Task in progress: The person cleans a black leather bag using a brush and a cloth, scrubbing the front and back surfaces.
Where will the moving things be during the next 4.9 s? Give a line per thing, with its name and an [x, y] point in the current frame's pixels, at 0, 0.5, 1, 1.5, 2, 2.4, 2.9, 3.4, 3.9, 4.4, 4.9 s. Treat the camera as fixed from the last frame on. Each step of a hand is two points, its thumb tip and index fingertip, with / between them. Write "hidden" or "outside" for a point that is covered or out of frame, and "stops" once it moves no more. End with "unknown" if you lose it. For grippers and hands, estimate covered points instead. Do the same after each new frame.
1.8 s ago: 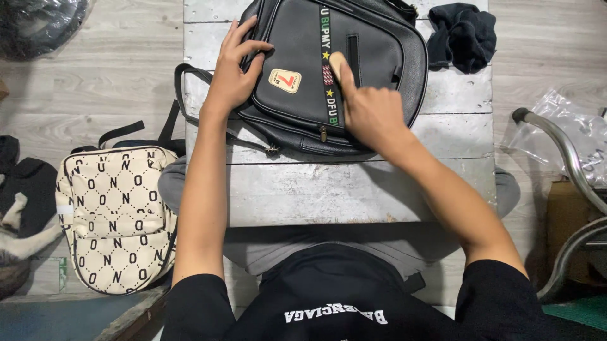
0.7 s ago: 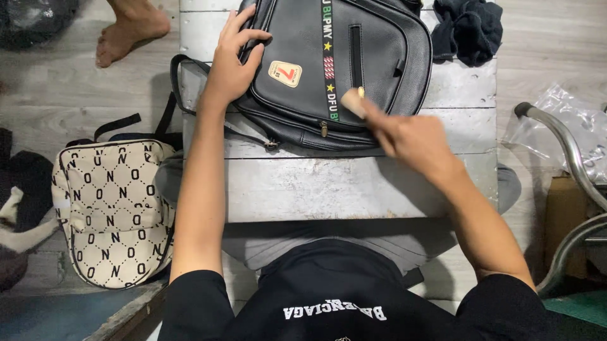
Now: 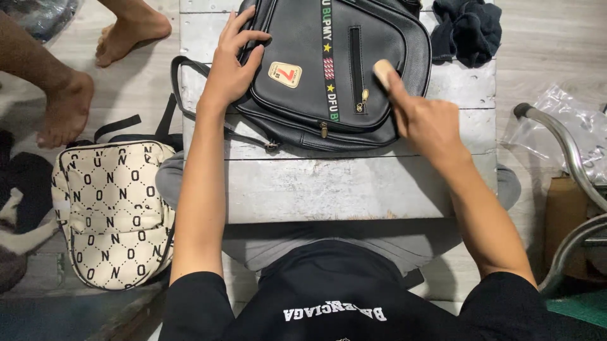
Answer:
wooden brush: [392, 83] [393, 52] [388, 42] [340, 23] [333, 38] [325, 47] [309, 54] [313, 109] [278, 81] [299, 19] [299, 18]
left hand: [260, 47]/[269, 38] [259, 47]/[269, 39] [261, 48]/[271, 38] [261, 47]/[270, 39] [261, 48]/[271, 39] [260, 48]/[270, 38] [258, 50]/[267, 39] [260, 48]/[269, 39] [238, 30]/[255, 13] [231, 29]/[246, 9] [235, 30]/[246, 10]
right hand: [397, 102]/[391, 73] [405, 69]/[392, 40] [396, 61]/[386, 26] [342, 39]/[343, 10] [335, 47]/[336, 24] [326, 60]/[327, 34] [312, 73]/[310, 40] [318, 120]/[309, 97] [285, 95]/[273, 70] [314, 33]/[298, 3] [303, 31]/[299, 2]

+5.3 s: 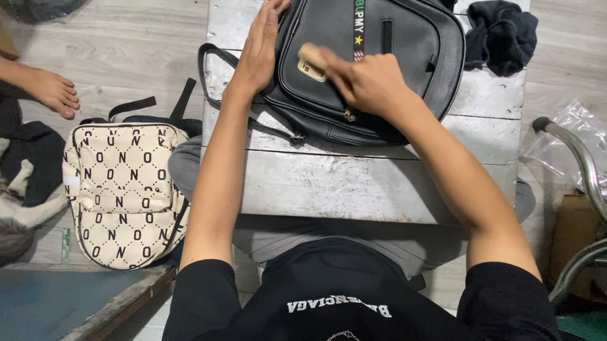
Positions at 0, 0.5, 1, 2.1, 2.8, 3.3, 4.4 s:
wooden brush: [323, 62] [323, 87] [338, 76] [325, 97] [363, 57] [335, 63] [324, 27]
left hand: [272, 15]/outside [273, 14]/outside [272, 14]/outside [299, 30]/outside [292, 31]/outside [284, 26]/outside [290, 37]/outside
right hand: [331, 75]/[321, 51] [333, 98]/[318, 74] [345, 90]/[334, 61] [333, 108]/[321, 86] [365, 67]/[359, 40] [340, 74]/[335, 48] [330, 36]/[321, 12]

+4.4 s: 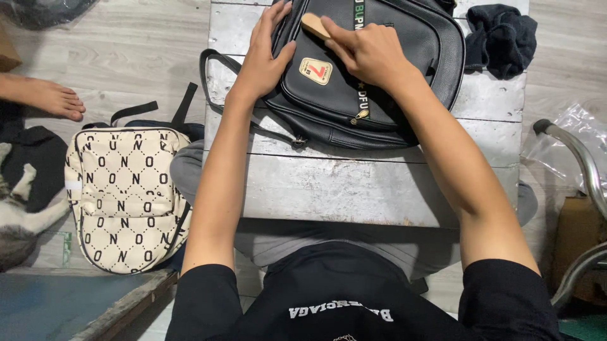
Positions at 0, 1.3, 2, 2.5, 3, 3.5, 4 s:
wooden brush: [324, 33] [359, 63] [361, 100] [421, 71] [368, 172] [376, 170] [376, 170]
dark cloth: [500, 40] [500, 40] [500, 40] [500, 40] [500, 40] [500, 40] [456, 61]
left hand: [291, 44]/[284, 4] [278, 20]/[285, 2] stops
right hand: [330, 43]/[321, 19] [365, 74]/[361, 48] [368, 111]/[358, 89] [432, 85]/[418, 68] [377, 176]/[379, 166] [490, 51]/[521, 16] [467, 34]/[470, 23]

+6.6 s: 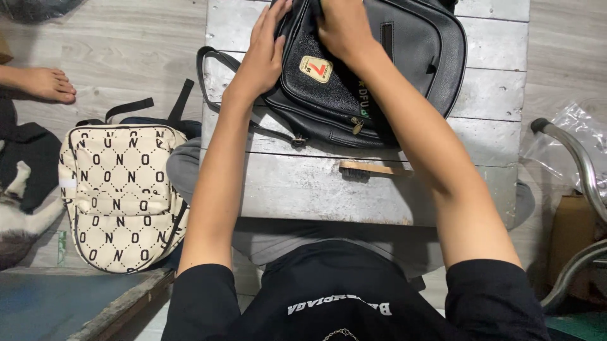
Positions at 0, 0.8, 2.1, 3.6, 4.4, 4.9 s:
dark cloth: [321, 15] [327, 20] [317, 10] [361, 23] [411, 73] [390, 42]
right hand: [322, 25]/[312, 12] [334, 20]/[329, 2] [332, 15]/outside [368, 26]/[362, 9] [423, 73]/[414, 59] [393, 46]/[389, 26]

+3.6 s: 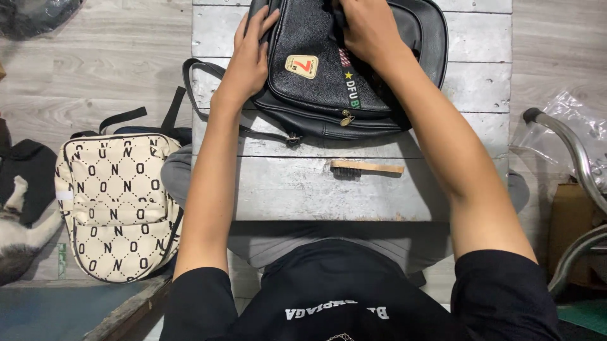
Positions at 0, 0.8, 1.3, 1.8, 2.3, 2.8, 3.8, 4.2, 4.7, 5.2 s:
dark cloth: [342, 24] [396, 70] [373, 41] [385, 50] [385, 68] [395, 60] [493, 36] [488, 37] [516, 24] [516, 24]
left hand: [263, 45]/[268, 8] [263, 46]/[270, 10] [263, 43]/[267, 12] [262, 46]/[267, 11] [263, 44]/[270, 12] [265, 46]/[271, 11] [266, 41]/[271, 10] [265, 41]/[270, 10] [265, 39]/[270, 10] [320, 91]/[323, 62]
right hand: [351, 26]/[343, 9] [407, 69]/[397, 57] [376, 45]/[371, 25] [393, 53]/[387, 34] [392, 62]/[398, 40] [392, 70]/[398, 36] [510, 6]/[519, 8] [503, 6]/outside [349, 172]/[379, 151] [363, 184]/[386, 156]

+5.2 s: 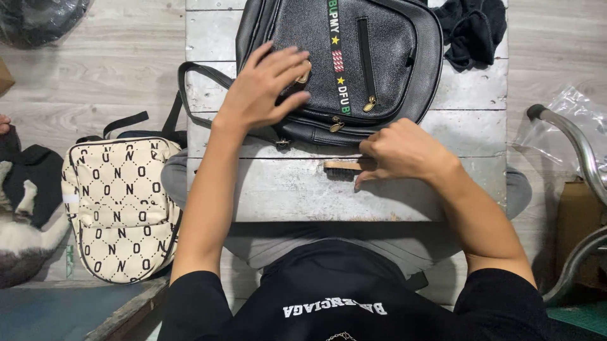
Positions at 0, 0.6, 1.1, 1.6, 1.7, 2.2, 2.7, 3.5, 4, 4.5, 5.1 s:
black leather backpack: [340, 66] [341, 65] [340, 64] [344, 47] [343, 44] [342, 52] [345, 51] [344, 55] [346, 48] [316, 16] [286, 34]
wooden brush: [357, 167] [374, 110] [486, 39] [536, 38] [548, 40] [484, 24] [498, 23] [470, 29] [497, 24] [521, 22] [424, 50]
left hand: [309, 94]/[312, 65] [327, 142]/[335, 81] [333, 143]/[349, 99] [333, 95]/[346, 84] [326, 92]/[340, 77] [335, 106]/[349, 93] [341, 111]/[357, 97] [330, 125]/[354, 91] [336, 103]/[351, 85] [252, 71]/[245, 41] [219, 34]/[222, 35]
right hand: [357, 186]/[380, 158] [387, 126]/[387, 121] [477, 41]/[479, 32] [528, 43]/[539, 32] [539, 43]/[554, 29] [479, 39]/[503, 5] [484, 33]/[510, 4] [465, 47]/[484, 7] [483, 42]/[513, 7] [501, 39]/[551, 6] [403, 55]/[396, 61]

